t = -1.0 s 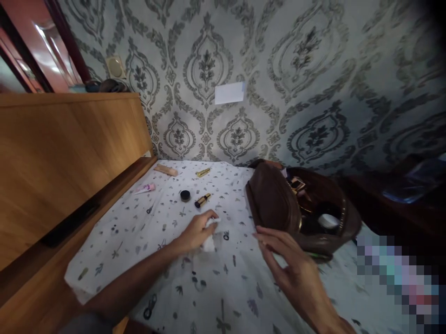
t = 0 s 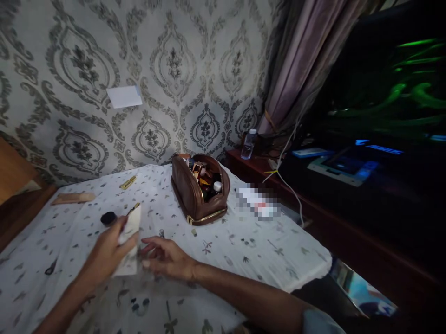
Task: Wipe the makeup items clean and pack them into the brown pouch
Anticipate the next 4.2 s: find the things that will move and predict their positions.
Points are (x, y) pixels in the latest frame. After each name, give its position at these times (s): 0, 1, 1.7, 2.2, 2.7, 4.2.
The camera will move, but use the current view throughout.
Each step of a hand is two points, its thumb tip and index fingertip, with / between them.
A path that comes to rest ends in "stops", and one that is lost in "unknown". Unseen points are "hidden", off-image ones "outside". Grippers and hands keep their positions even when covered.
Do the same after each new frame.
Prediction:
white wipe: hidden hidden (147, 254) (140, 246) (137, 241) (155, 259)
white tube with pink cap: (129, 246) (149, 262) (167, 224) (160, 221) (155, 221) (151, 225)
right hand: (138, 268)/(138, 244) (152, 240)/(152, 237) (170, 216)/(173, 216) (165, 221)/(169, 215) (156, 233)/(165, 224) (157, 232)/(157, 235)

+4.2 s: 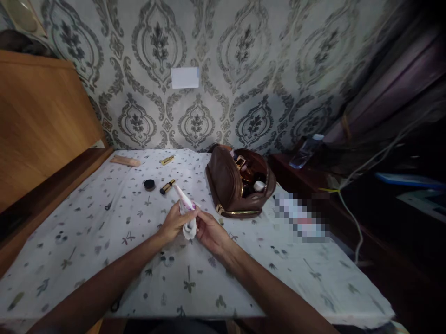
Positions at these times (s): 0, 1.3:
right hand: (194, 207)/(192, 211) (182, 222)/(191, 220)

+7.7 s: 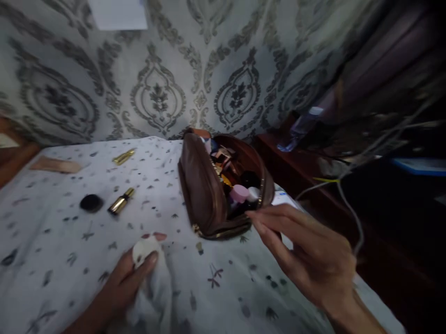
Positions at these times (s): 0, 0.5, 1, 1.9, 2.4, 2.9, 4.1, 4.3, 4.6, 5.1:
white wipe: hidden (147, 312) (127, 208) (131, 270) (119, 260) (121, 264) (114, 273) (118, 274) (115, 274) (111, 280)
foundation bottle with gold cap: hidden hidden hidden hidden (121, 273) (127, 265) (124, 273) (126, 272) (122, 272) (114, 288)
right hand: (255, 223)/(242, 220) (168, 281)/(168, 295) (130, 255)/(134, 262) (125, 278)/(135, 259) (120, 287)/(134, 264) (123, 275)/(136, 258) (117, 289)/(132, 264) (118, 284)/(140, 269) (112, 292)/(129, 270) (96, 317)/(108, 282)

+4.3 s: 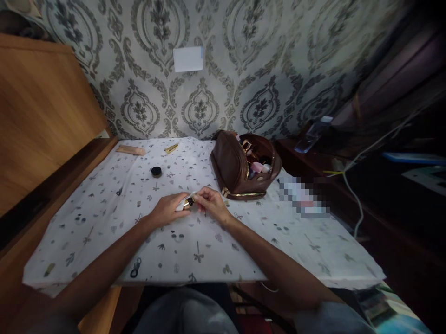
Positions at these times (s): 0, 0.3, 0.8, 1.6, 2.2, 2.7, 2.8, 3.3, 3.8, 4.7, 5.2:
white wipe: (183, 204) (182, 203) (182, 204) (181, 205) (178, 205) (180, 205) (180, 205) (178, 209) (180, 210) (187, 216) (206, 217)
foundation bottle with gold cap: (190, 200) (189, 199) (189, 201) (191, 196) (190, 196) (191, 197) (191, 197) (193, 196) (193, 197) (190, 201) (241, 188)
left hand: (190, 209)/(191, 199) (190, 206)/(189, 198) (184, 194)/(179, 203) (183, 194)/(186, 192) (178, 190)/(179, 194) (180, 190)/(173, 199) (180, 191)/(174, 200) (182, 192)/(179, 199) (184, 194)/(181, 198) (193, 202)/(189, 206) (211, 204)/(212, 200)
right hand: (193, 196)/(197, 200) (192, 198)/(193, 198) (186, 205)/(184, 200) (192, 200)/(192, 198) (190, 203)/(192, 199) (189, 204)/(191, 199) (189, 204)/(191, 199) (191, 201)/(192, 198) (190, 202)/(191, 199) (190, 213)/(190, 205) (241, 190)/(240, 180)

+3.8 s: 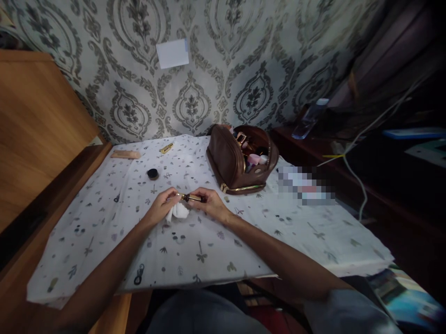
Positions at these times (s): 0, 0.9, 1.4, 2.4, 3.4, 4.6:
white wipe: (178, 212) (185, 217) (205, 216) (250, 194) hidden hidden
foundation bottle with gold cap: (190, 197) (188, 202) (238, 184) (289, 145) (269, 160) (282, 137)
left hand: (181, 195)/(179, 199) (191, 202)/(187, 207) (209, 203)/(210, 198) (250, 190)/(260, 176) (251, 191)/(261, 173) (240, 169)/(246, 163)
right hand: (188, 203)/(189, 199) (189, 214)/(188, 206) (237, 185)/(236, 176) (290, 145)/(297, 136) (266, 163)/(264, 155) (281, 136)/(279, 135)

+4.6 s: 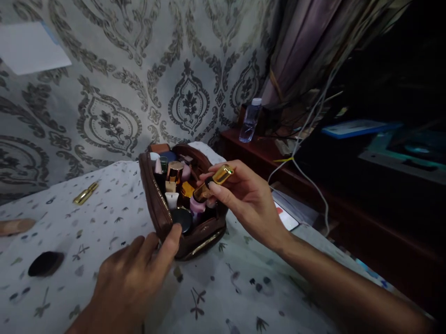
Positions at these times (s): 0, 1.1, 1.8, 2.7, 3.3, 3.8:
foundation bottle with gold cap: (213, 183) (254, 151) (204, 169) (197, 213) (201, 210) (194, 163)
right hand: (209, 185)/(208, 176) (253, 150)/(257, 137) (205, 172)/(200, 166) (197, 220)/(182, 203) (196, 219)/(188, 202) (189, 159)/(189, 148)

